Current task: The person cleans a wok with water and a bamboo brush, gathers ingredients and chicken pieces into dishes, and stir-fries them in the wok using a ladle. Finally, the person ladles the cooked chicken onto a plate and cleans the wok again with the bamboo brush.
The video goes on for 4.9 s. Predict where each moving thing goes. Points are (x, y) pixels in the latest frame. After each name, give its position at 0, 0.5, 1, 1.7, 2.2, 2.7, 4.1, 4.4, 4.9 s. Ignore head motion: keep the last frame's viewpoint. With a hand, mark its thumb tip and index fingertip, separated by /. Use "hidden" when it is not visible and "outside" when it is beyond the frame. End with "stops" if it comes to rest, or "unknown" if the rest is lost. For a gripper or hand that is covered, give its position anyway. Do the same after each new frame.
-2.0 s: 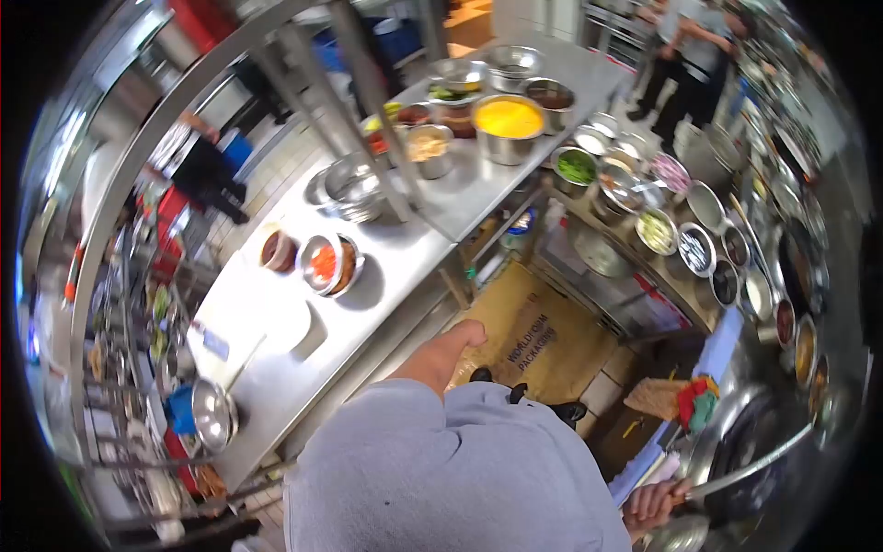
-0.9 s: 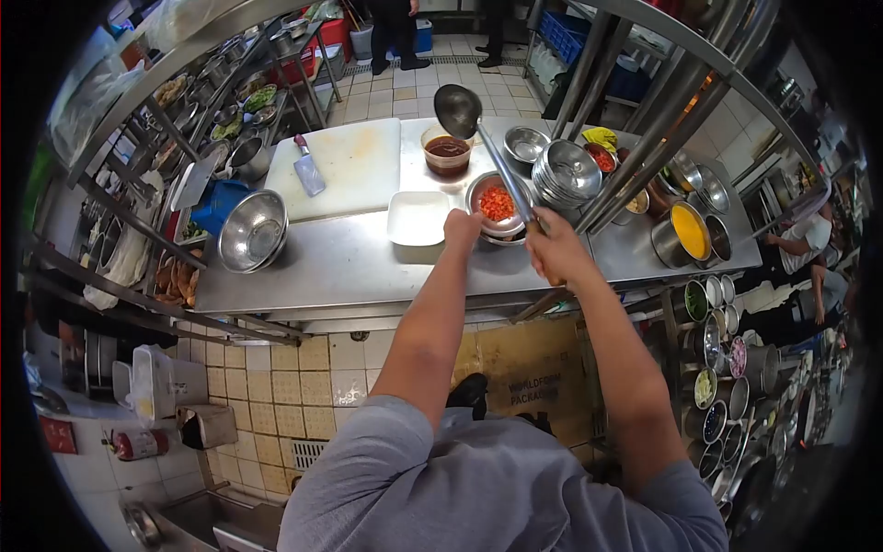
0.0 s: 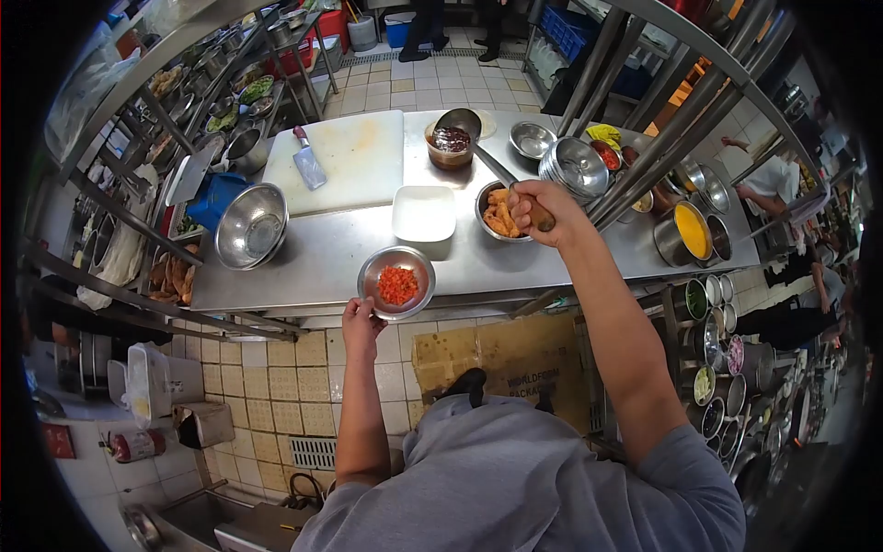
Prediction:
long steel ladle with wooden grip: (494, 166) (491, 160) (517, 165) (702, 489) outside outside outside outside outside
small shallow steel bowl: (396, 283) (384, 268) (414, 171) (643, 357) (669, 465) (683, 461) outside outside (696, 499)
chopped red chili: (397, 286) (384, 271) (409, 176) (641, 357) (666, 466) (681, 459) outside stops
left hand: (369, 297)/(366, 304) (358, 286)/(354, 294) (398, 186)/(392, 191) (644, 351)/(639, 349) (675, 457)/(674, 454) (694, 452)/(693, 449) outside outside (696, 489)/(697, 488)
right hand: (515, 188)/(517, 194) (523, 182)/(521, 189) (561, 199)/(555, 204) (629, 548)/(637, 526) outside outside outside outside outside

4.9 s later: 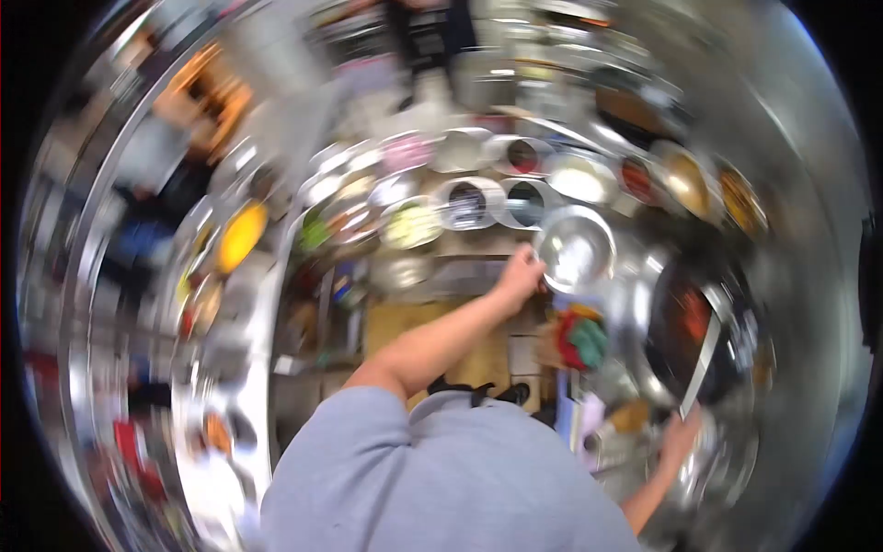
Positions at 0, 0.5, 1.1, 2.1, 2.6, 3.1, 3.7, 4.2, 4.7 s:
long steel ladle with wooden grip: (705, 353) (697, 353) (686, 352) stops
small shallow steel bowl: (574, 250) (206, 417) (192, 368) stops
deeper steel bowl: (218, 433) (218, 433) (226, 431) (315, 366) (319, 342) (319, 348) (332, 325) (347, 303) (343, 322)
fried chicken pieces: (218, 433) (222, 432) (226, 431) (318, 371) (323, 348) (324, 354) (336, 329) (352, 303) (358, 325)
metal spoon: hidden (385, 198) (385, 198) (378, 200) (382, 194) (377, 205) (421, 199) (685, 336) (386, 229)
left hand: (545, 264)/(546, 260) (209, 430)/(203, 429) (237, 440)/(244, 434) (325, 398)/(322, 397) (323, 375)/(320, 375) (321, 381)/(319, 379) (326, 352)/(324, 348) (329, 322)/(332, 317) (334, 344)/(333, 341)
right hand: (676, 414)/(694, 400) (464, 262)/(455, 244) (435, 281)/(437, 279) (381, 162)/(381, 163) (388, 179)/(385, 184) (391, 191)/(385, 195) (461, 199)/(450, 198) (707, 390)/(703, 381) (425, 232)/(418, 230)

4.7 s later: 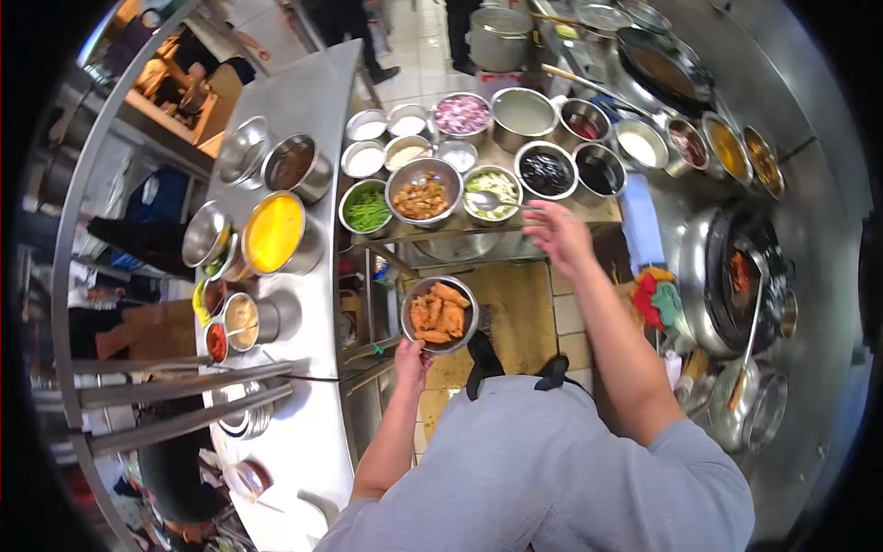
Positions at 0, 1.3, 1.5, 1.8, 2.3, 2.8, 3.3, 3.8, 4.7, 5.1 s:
long steel ladle with wooden grip: (753, 326) (763, 346) (771, 368) (760, 383) (774, 348) (794, 297) (794, 323) (777, 361) (766, 334) (751, 343)
deeper steel bowl: (440, 315) (747, 249) (756, 265) (782, 261) (699, 227) (327, 457) hidden hidden hidden hidden
fried chicken pieces: (439, 313) (729, 240) (736, 270) (740, 281) stops
green cloth: (666, 302) (666, 302) (666, 302) (666, 302) (666, 302) (666, 302) (666, 302) (664, 313) (723, 271) (724, 283)
left hand: (422, 341)/(420, 337) (743, 240)/(739, 238) (750, 256)/(748, 250) (772, 266)/(772, 259) (677, 229)/(672, 230) (349, 466)/(345, 461) (582, 322)/(580, 317) (654, 308)/(669, 297) (732, 272)/(725, 277) (735, 283)/(724, 289)
right hand: (549, 205)/(535, 203) (736, 384)/(735, 381) (737, 413)/(742, 405) (719, 437)/(729, 429) (752, 385)/(750, 371) (782, 321)/(780, 310) (776, 361)/(776, 345) (753, 400)/(755, 392) (722, 393)/(740, 388) (721, 409)/(737, 397)

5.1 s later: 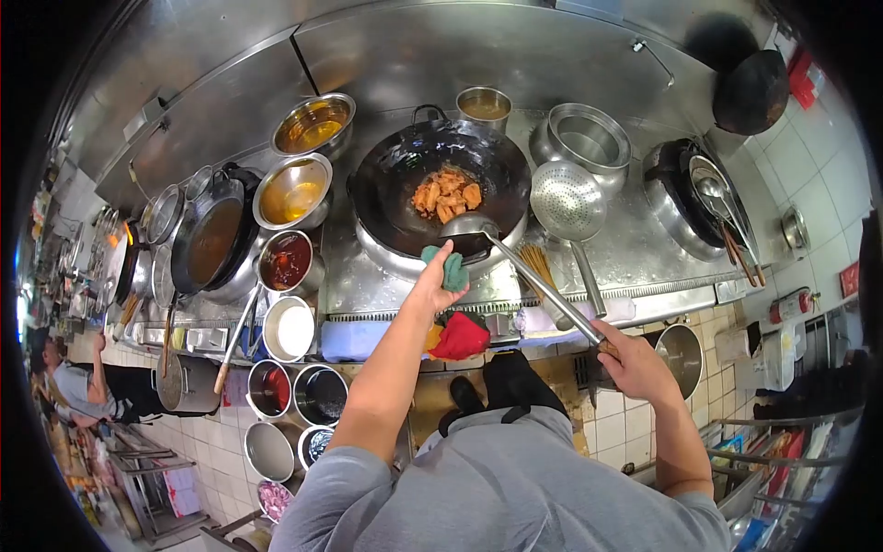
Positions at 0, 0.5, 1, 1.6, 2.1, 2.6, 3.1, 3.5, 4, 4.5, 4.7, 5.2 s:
long steel ladle with wooden grip: (535, 280) (520, 277) (530, 282) (530, 290) (494, 231) (518, 259) (517, 269) (485, 214) (481, 208) (517, 272) (553, 301) (505, 233)
fried chicken pieces: (447, 195) (446, 193) (440, 221) (439, 201) (436, 156) (439, 208) (439, 185) (419, 173) (439, 198) (440, 178) (438, 223) (436, 168)
green cloth: (448, 268) (449, 265) (460, 288) (464, 304) (468, 333) (462, 280) (452, 266) (449, 266) (442, 265) (444, 267) (453, 314) (462, 312)
black two-handled wok: (441, 189) (443, 188) (444, 214) (444, 212) (448, 237) (446, 204) (439, 193) (443, 191) (440, 190) (436, 193) (438, 230) (441, 222)
left hand: (449, 242)/(454, 256) (454, 252)/(456, 256) (462, 272)/(469, 275) (463, 282)/(463, 288) (476, 315)/(479, 317) (466, 267)/(471, 270) (455, 250)/(461, 252) (451, 245)/(456, 249) (442, 240)/(448, 250) (451, 256)/(453, 259) (459, 293)/(467, 298) (469, 298)/(471, 299)
right hand: (604, 358)/(598, 322) (580, 356)/(575, 321) (615, 346)/(601, 311) (620, 353)/(606, 319) (557, 300)/(548, 271) (596, 311)/(579, 286) (588, 336)/(580, 303) (521, 279)/(519, 251) (514, 266)/(513, 243) (596, 361)/(589, 316) (657, 372)/(636, 332) (577, 306)/(564, 271)

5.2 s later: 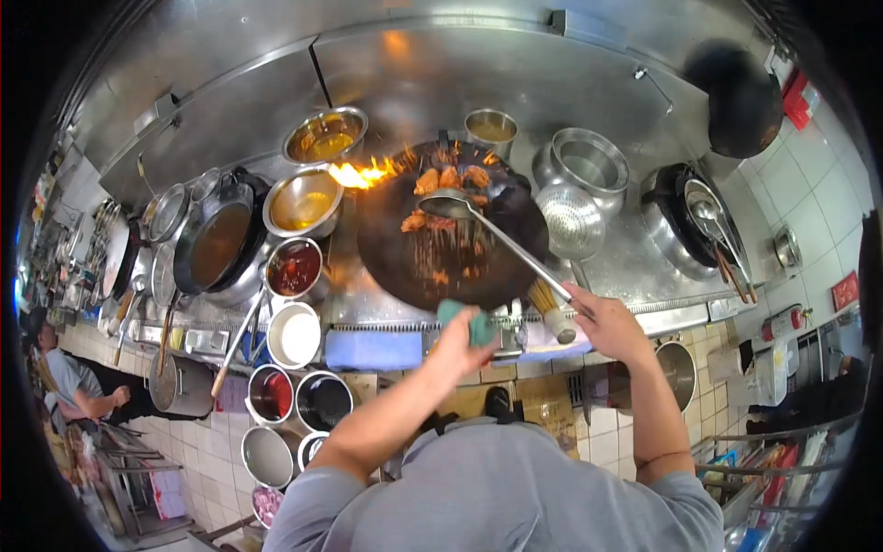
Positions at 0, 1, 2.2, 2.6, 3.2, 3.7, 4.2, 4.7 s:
long steel ladle with wooden grip: (516, 248) (547, 301) (505, 238) (520, 257) (507, 266) (509, 262) (532, 291) (514, 237)
fried chicken pieces: (447, 186) (446, 232) (440, 198) (434, 210) (450, 207) (461, 221) (460, 223) (451, 170)
green cloth: (470, 323) (467, 328) (453, 354) (426, 348) (447, 272) (468, 299) (467, 309) (473, 344)
black two-handled wok: (453, 237) (454, 250) (450, 209) (450, 209) (451, 201) (456, 222) (458, 225) (460, 252)
left hand: (477, 310)/(479, 311) (475, 309)/(481, 314) (463, 353)/(467, 350) (426, 335)/(439, 338) (453, 261)/(456, 264) (473, 291)/(475, 295) (472, 295)/(476, 299) (482, 322)/(484, 324)
right hand: (581, 317)/(570, 284) (631, 355)/(615, 327) (544, 299)/(538, 267) (575, 310)/(563, 281) (563, 344)/(563, 307) (575, 315)/(559, 286) (620, 351)/(602, 322) (571, 300)/(558, 275)

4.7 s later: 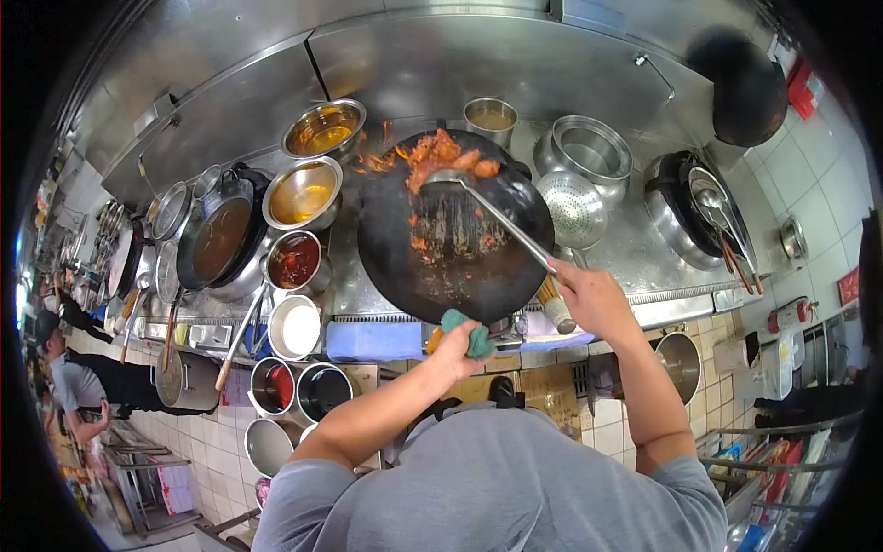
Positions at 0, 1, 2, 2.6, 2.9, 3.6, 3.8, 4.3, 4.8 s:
long steel ladle with wooden grip: (508, 225) (508, 268) (503, 283) (532, 289) (510, 264) (516, 266) (504, 239) (569, 233) (520, 247)
fried chicken pieces: (444, 159) (439, 193) (443, 186) (436, 196) (422, 219) (437, 217) (442, 170) (450, 177) (462, 202)
green cloth: (470, 334) (456, 272) (441, 268) (449, 282) (457, 282) (460, 287) (460, 322) (476, 308) (468, 301)
black two-handled wok: (455, 241) (445, 199) (447, 194) (444, 203) (442, 205) (450, 213) (453, 222) (461, 213) (464, 224)
left hand: (479, 312)/(481, 314) (461, 257)/(465, 262) (445, 253)/(448, 260) (456, 269)/(459, 273) (463, 269)/(466, 275) (465, 271)/(470, 277) (468, 308)/(472, 310) (486, 304)/(472, 299) (472, 287)/(475, 291)
right hand: (568, 289)/(554, 264) (574, 339)/(568, 308) (549, 362)/(546, 329) (616, 364)/(598, 326) (577, 319)/(564, 293) (592, 321)/(579, 299) (560, 297)/(551, 274) (594, 291)/(596, 265) (577, 284)/(570, 285)

